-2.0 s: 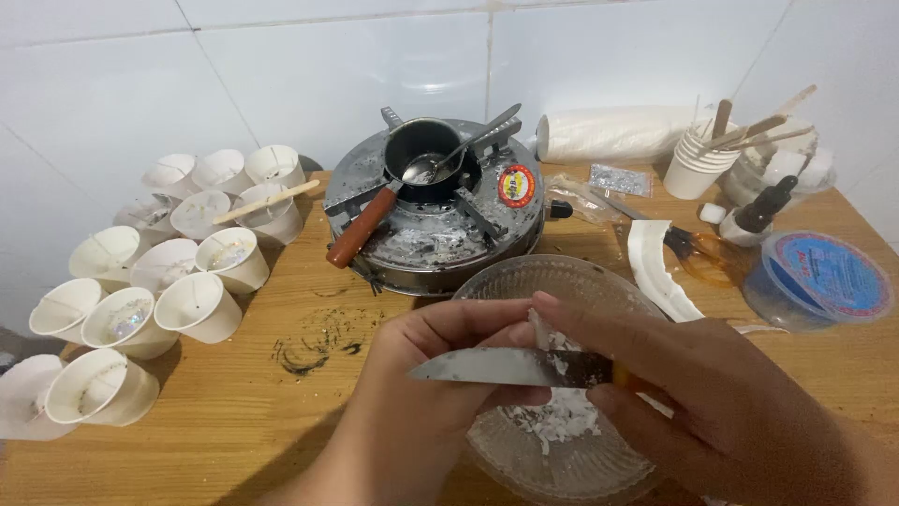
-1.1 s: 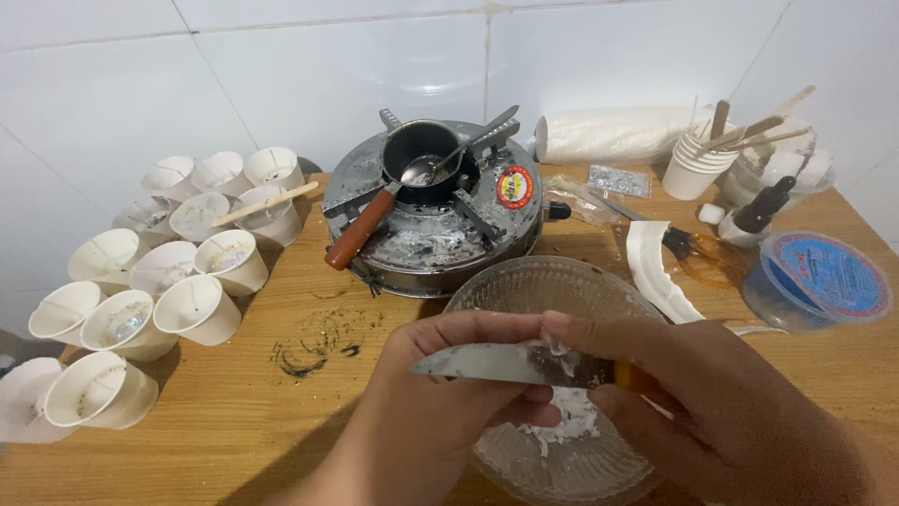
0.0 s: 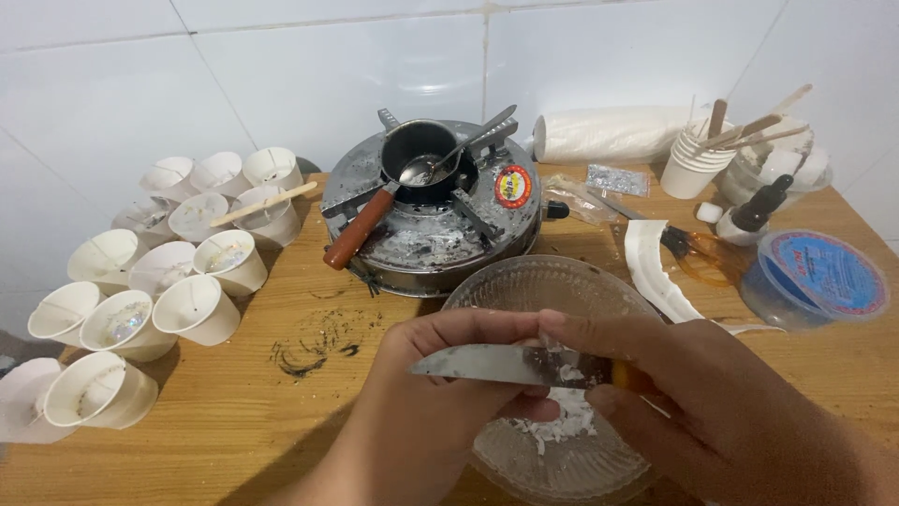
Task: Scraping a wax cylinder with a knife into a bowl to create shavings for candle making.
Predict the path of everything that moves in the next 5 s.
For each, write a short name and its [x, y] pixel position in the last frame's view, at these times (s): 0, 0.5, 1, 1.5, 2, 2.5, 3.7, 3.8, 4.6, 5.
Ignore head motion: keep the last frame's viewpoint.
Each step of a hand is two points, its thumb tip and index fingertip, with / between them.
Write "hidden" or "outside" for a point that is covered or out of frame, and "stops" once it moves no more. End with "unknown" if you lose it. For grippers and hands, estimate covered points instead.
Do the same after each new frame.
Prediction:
knife with yellow handle: [562, 368] [564, 359] [559, 363] [558, 361] [558, 375] [558, 371] [559, 375] [561, 376] [560, 356] [567, 302]
small white wax cylinder: [549, 342] [554, 352] [542, 333] [547, 336] [546, 341] [554, 352] [552, 347] [556, 352] [560, 360] [511, 307]
left hand: [549, 372]/[559, 327] [544, 365]/[565, 327] [546, 368]/[548, 317] [542, 357]/[554, 333] [550, 379]/[554, 334] [556, 381]/[557, 346] [553, 384]/[553, 340] [553, 385]/[553, 346] [558, 378]/[565, 367] [510, 320]/[505, 309]
right hand: [602, 387]/[549, 313] [607, 381]/[547, 319] [600, 384]/[546, 296] [600, 387]/[541, 294] [594, 395]/[541, 300] [599, 390]/[545, 316] [601, 388]/[541, 309] [601, 394]/[546, 317] [598, 379]/[551, 316] [596, 346]/[583, 246]

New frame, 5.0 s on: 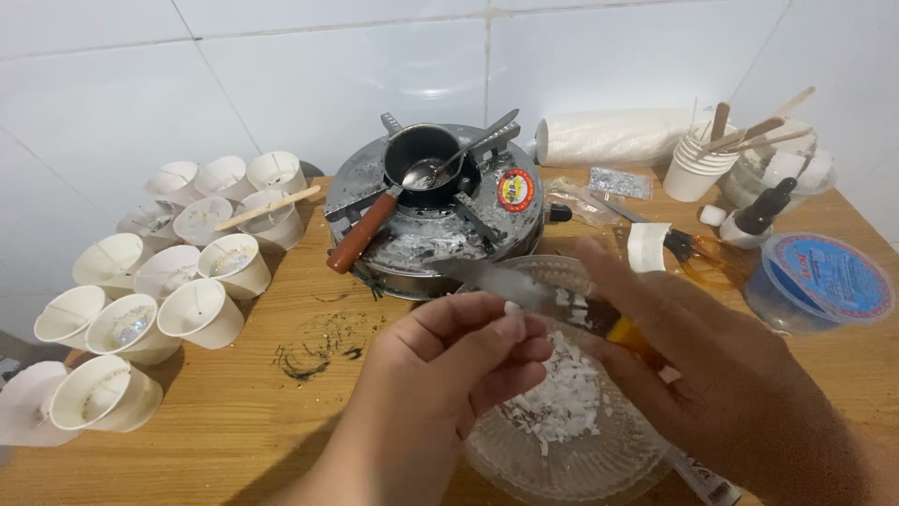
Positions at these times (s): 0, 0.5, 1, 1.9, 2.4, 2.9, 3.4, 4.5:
knife with yellow handle: [569, 306] [564, 285] [590, 340] [566, 400] stops
small white wax cylinder: [513, 312] [503, 301] [513, 315] [535, 345] [545, 356] [545, 359] [547, 361] [554, 369]
left hand: [511, 325]/[507, 314] [498, 316]/[500, 290] [520, 332]/[543, 302] [526, 338]/[558, 319] [534, 332]/[561, 322] [528, 335]/[553, 320] [530, 339]/[555, 319] [539, 346]/[561, 335]
right hand: [598, 351]/[584, 251] [619, 339]/[567, 288] [622, 371]/[592, 257] [600, 414]/[550, 314] [590, 418]/[550, 313] [592, 418]/[549, 312] [591, 417]/[548, 315] [593, 416]/[547, 326]

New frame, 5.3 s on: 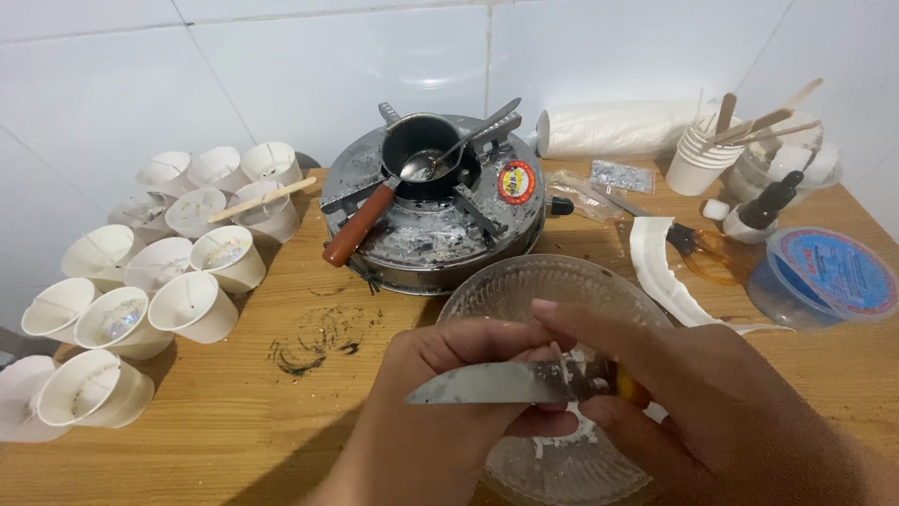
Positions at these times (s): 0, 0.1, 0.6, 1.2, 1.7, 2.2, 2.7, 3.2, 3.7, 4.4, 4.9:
knife with yellow handle: [565, 381] [569, 372] [565, 383] [569, 380] [576, 370] [575, 324] [560, 306] [572, 302] [565, 367] [555, 378] [567, 388]
small white wax cylinder: [559, 360] [578, 357] [544, 346] [561, 352] [583, 359] [548, 358] [515, 323] [526, 315] [532, 313] [535, 321] [532, 331]
left hand: [565, 380]/[577, 348] [562, 376]/[578, 351] [538, 341]/[546, 329] [546, 350]/[554, 338] [570, 373]/[581, 340] [539, 349]/[549, 347] [517, 333]/[517, 324] [525, 331]/[517, 298] [534, 322]/[545, 306] [531, 342]/[522, 311] [522, 323]/[536, 295]
right hand: [590, 400]/[548, 304] [593, 395]/[548, 301] [593, 405]/[548, 298] [597, 400]/[550, 298] [608, 389]/[555, 288] [604, 371]/[597, 257] [619, 354]/[570, 328] [609, 353]/[621, 283] [594, 392]/[557, 295] [595, 400]/[557, 303] [604, 408]/[568, 306]

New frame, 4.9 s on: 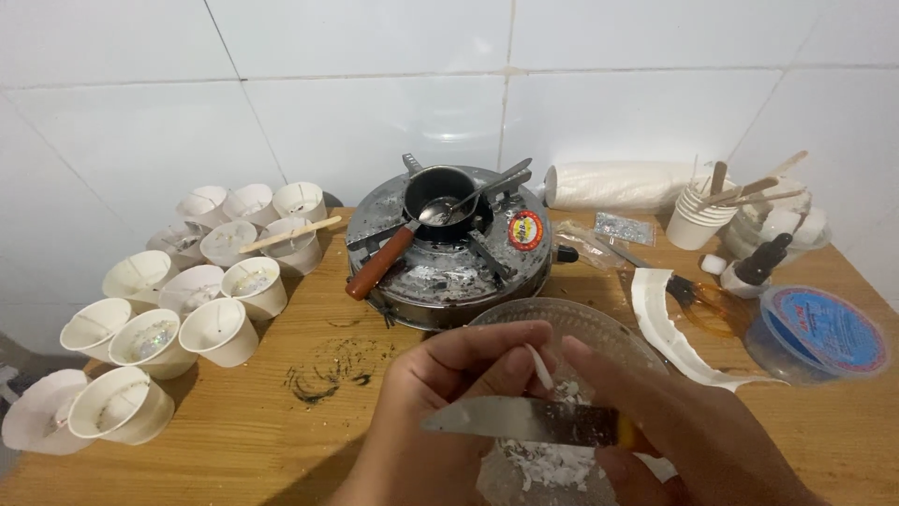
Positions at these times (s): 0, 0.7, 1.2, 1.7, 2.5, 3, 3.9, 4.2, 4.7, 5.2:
small white wax cylinder: [539, 367] [546, 378] [551, 386] [551, 385] [554, 385] [552, 386] [554, 386] [556, 391] stops
left hand: [530, 358]/[544, 333] [539, 365]/[550, 336] [543, 373]/[550, 340] [542, 367]/[552, 340] [544, 371]/[546, 342] [547, 370]/[557, 345] [550, 380]/[559, 357] [556, 386]/[568, 356] [560, 406]/[563, 361] [568, 401]/[569, 362]
right hand: [606, 447]/[573, 346] [615, 444]/[556, 357] [612, 444]/[551, 351] [608, 442]/[553, 352] [603, 445]/[554, 355] [599, 434]/[552, 352] [605, 442]/[562, 351] [597, 445]/[561, 354] [595, 436]/[562, 351] [599, 427]/[566, 353]

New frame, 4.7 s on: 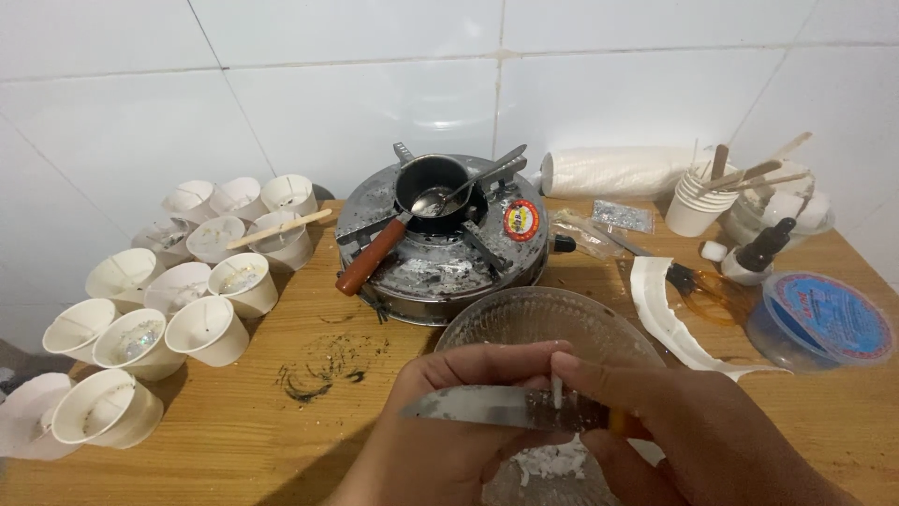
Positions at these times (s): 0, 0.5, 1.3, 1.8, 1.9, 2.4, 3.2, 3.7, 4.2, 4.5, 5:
knife with yellow handle: [559, 412] [561, 407] [564, 403] [564, 395] [564, 392] [575, 353] [565, 318] [578, 376] [563, 423] stops
small white wax cylinder: [556, 389] [560, 391] [566, 402] [570, 405] [569, 403] [532, 372] [517, 339] [529, 356] [541, 375] [545, 377] [539, 385]
left hand: [559, 407]/[561, 358] [566, 401]/[567, 359] [568, 404]/[576, 370] [553, 398]/[563, 371] [555, 392]/[572, 371] [535, 365]/[542, 340] [504, 336]/[513, 327] [506, 347]/[521, 344] [523, 347]/[531, 343] [525, 351]/[534, 339] [521, 360]/[526, 337]
right hand: [595, 433]/[560, 348] [599, 425]/[564, 350] [603, 425]/[568, 357] [588, 398]/[519, 389] [573, 388]/[502, 381] [610, 394]/[591, 295] [618, 389]/[568, 336] [613, 417]/[615, 288] [605, 457]/[555, 347] [606, 447]/[554, 354] [594, 454]/[548, 366]

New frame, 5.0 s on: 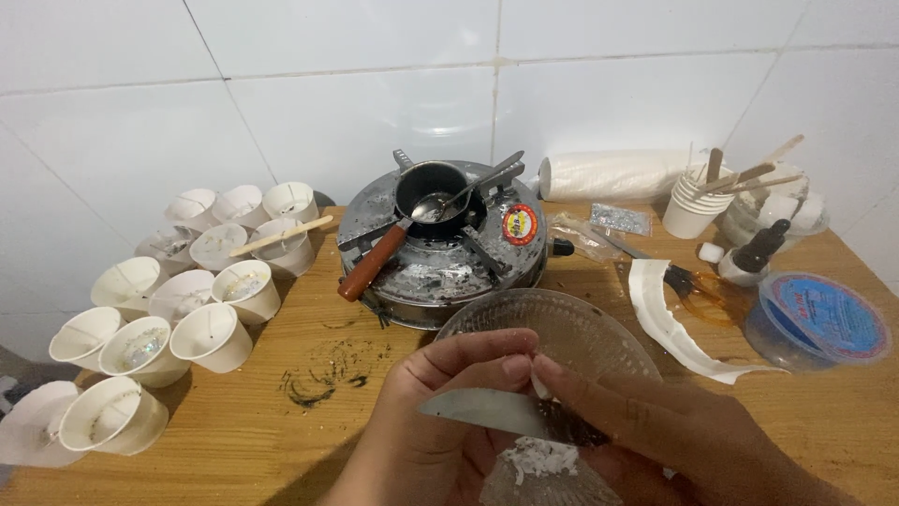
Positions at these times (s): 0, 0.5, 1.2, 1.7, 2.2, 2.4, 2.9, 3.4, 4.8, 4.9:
small white wax cylinder: [539, 384] [541, 383] [546, 394] [550, 396] [550, 392] [551, 391] [551, 396] [556, 400] [563, 382] [562, 381]
left hand: [522, 359]/[526, 337] [530, 360]/[532, 333] [532, 370]/[537, 344] [536, 370]/[539, 350] [533, 365]/[539, 344] [531, 366]/[538, 347] [536, 367]/[540, 351] [539, 367]/[544, 354] [549, 382]/[548, 364] [553, 395]/[547, 372]
right hand: [595, 452]/[548, 366] [596, 451]/[542, 365] [603, 458]/[547, 362] [608, 451]/[537, 359] [603, 449]/[542, 361] [605, 453]/[543, 362] [602, 449]/[542, 363] [615, 438]/[545, 357] [616, 438]/[552, 333] [609, 429]/[547, 334]

